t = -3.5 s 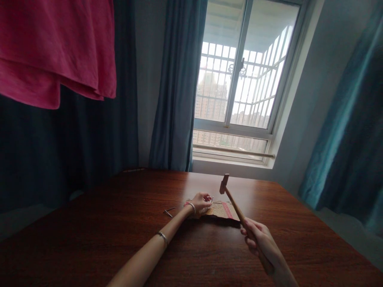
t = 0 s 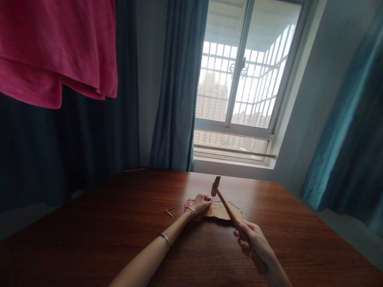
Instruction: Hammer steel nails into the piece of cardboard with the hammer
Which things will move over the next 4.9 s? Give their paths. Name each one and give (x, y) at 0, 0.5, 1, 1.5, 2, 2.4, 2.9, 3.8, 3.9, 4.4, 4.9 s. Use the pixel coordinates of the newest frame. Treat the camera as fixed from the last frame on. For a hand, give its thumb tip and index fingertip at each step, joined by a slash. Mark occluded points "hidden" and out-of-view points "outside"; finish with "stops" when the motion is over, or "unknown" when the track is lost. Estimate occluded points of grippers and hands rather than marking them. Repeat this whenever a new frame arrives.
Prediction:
wooden-handled hammer: (231, 215) (246, 207) (253, 214) stops
steel nail: (212, 203) hidden hidden hidden hidden hidden hidden (225, 195) (225, 198) (220, 198) (215, 202)
left hand: (212, 202)/(211, 205) (213, 206)/(213, 199) (205, 196)/(204, 196) (202, 201)/(203, 201) (203, 199)/(203, 201) (203, 199)/(203, 201) (203, 199)/(204, 201) (203, 199)/(203, 201) (203, 199)/(203, 201) (201, 198)/(203, 197) (211, 203)/(212, 191)
right hand: (238, 219)/(236, 228) (246, 214)/(244, 210) (256, 222)/(253, 218) (254, 224)/(254, 223) (254, 221)/(256, 218) (229, 202)/(225, 201) unknown

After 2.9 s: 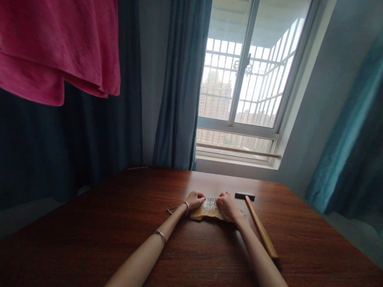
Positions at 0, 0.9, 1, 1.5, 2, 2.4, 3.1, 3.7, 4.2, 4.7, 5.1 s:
wooden-handled hammer: (256, 219) (256, 219) (256, 219) (256, 219) (256, 219) (256, 219) (256, 219) (255, 218) (246, 210) (239, 216) (238, 218)
steel nail: hidden (228, 196) (227, 198) (223, 198) (217, 202) stops
left hand: (205, 199)/(206, 201) (205, 199)/(206, 201) (205, 199)/(205, 201) (203, 197)/(206, 196) (213, 203)/(215, 190) (217, 202)/(217, 197) (217, 202)/(217, 201) stops

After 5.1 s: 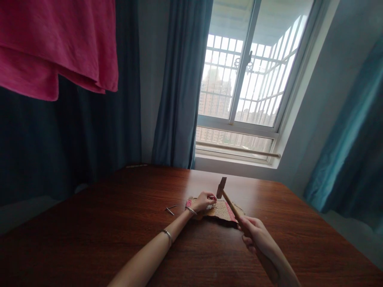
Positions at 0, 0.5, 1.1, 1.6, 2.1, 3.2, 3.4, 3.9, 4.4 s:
wooden-handled hammer: (239, 218) (238, 213) (236, 214) (236, 216) (237, 213) (250, 211) (251, 215) (253, 218) (253, 221)
left hand: (216, 202)/(216, 202) (215, 202)/(216, 202) (216, 202)/(216, 202) (216, 202)/(216, 202) (216, 202)/(216, 202) (217, 198)/(217, 198) (213, 190)/(216, 195) (206, 181)/(212, 188) (191, 188)/(192, 191)
right hand: (240, 215)/(242, 226) (239, 213)/(240, 224) (237, 213)/(239, 223) (238, 213)/(239, 225) (239, 212)/(239, 223) (250, 214)/(247, 213) (251, 219)/(248, 216) (253, 220)/(253, 222) (253, 221)/(255, 213)

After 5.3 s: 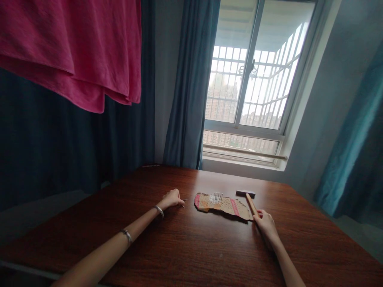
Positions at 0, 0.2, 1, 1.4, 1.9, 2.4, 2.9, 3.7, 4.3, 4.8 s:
steel nail: (181, 204) (180, 202) (215, 201) (226, 208) (231, 200) (225, 195) (224, 197) stops
left hand: (183, 204)/(179, 204) (181, 204)/(178, 204) (216, 200)/(215, 203) (227, 208)/(226, 212) (218, 189)/(218, 192) (214, 179)/(220, 185) (223, 190)/(223, 188) (225, 195)/(225, 195) stops
right hand: (257, 216)/(256, 212) (257, 216)/(257, 212) (232, 208)/(228, 206) (227, 212)/(225, 210) (232, 198)/(231, 199) (226, 194)/(225, 195) (226, 195)/(224, 196) (225, 197)/(222, 197) (231, 200)/(228, 200) (253, 212)/(254, 213)

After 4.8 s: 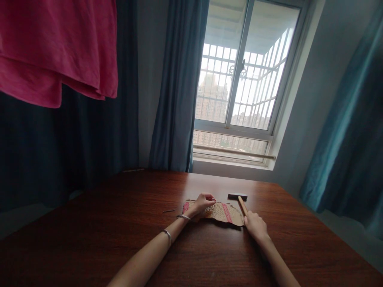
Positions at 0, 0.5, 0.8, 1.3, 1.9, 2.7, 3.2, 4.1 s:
wooden-handled hammer: (248, 217) (247, 210) (240, 214) stops
right hand: (246, 217)/(248, 218) (242, 205)/(239, 207) (239, 210)/(234, 212) (238, 210)/(235, 214) (239, 211)/(234, 214) (237, 211)/(232, 214) (236, 211)/(233, 215) (237, 211)/(237, 218)

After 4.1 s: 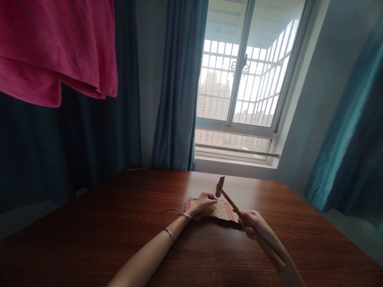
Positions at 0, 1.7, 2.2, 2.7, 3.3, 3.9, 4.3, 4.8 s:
wooden-handled hammer: (239, 214) (256, 221) stops
steel nail: (170, 210) (170, 210) (173, 209) (176, 205) (199, 217) (225, 194) (220, 200) (219, 201)
left hand: (217, 201)/(217, 202) (189, 190)/(188, 191) (172, 211)/(172, 211) (173, 208)/(173, 210) (195, 221)/(195, 222) (203, 198)/(205, 193) (214, 186)/(216, 188) (213, 188)/(216, 191)
right hand: (239, 210)/(238, 217) (254, 220)/(252, 217) unknown

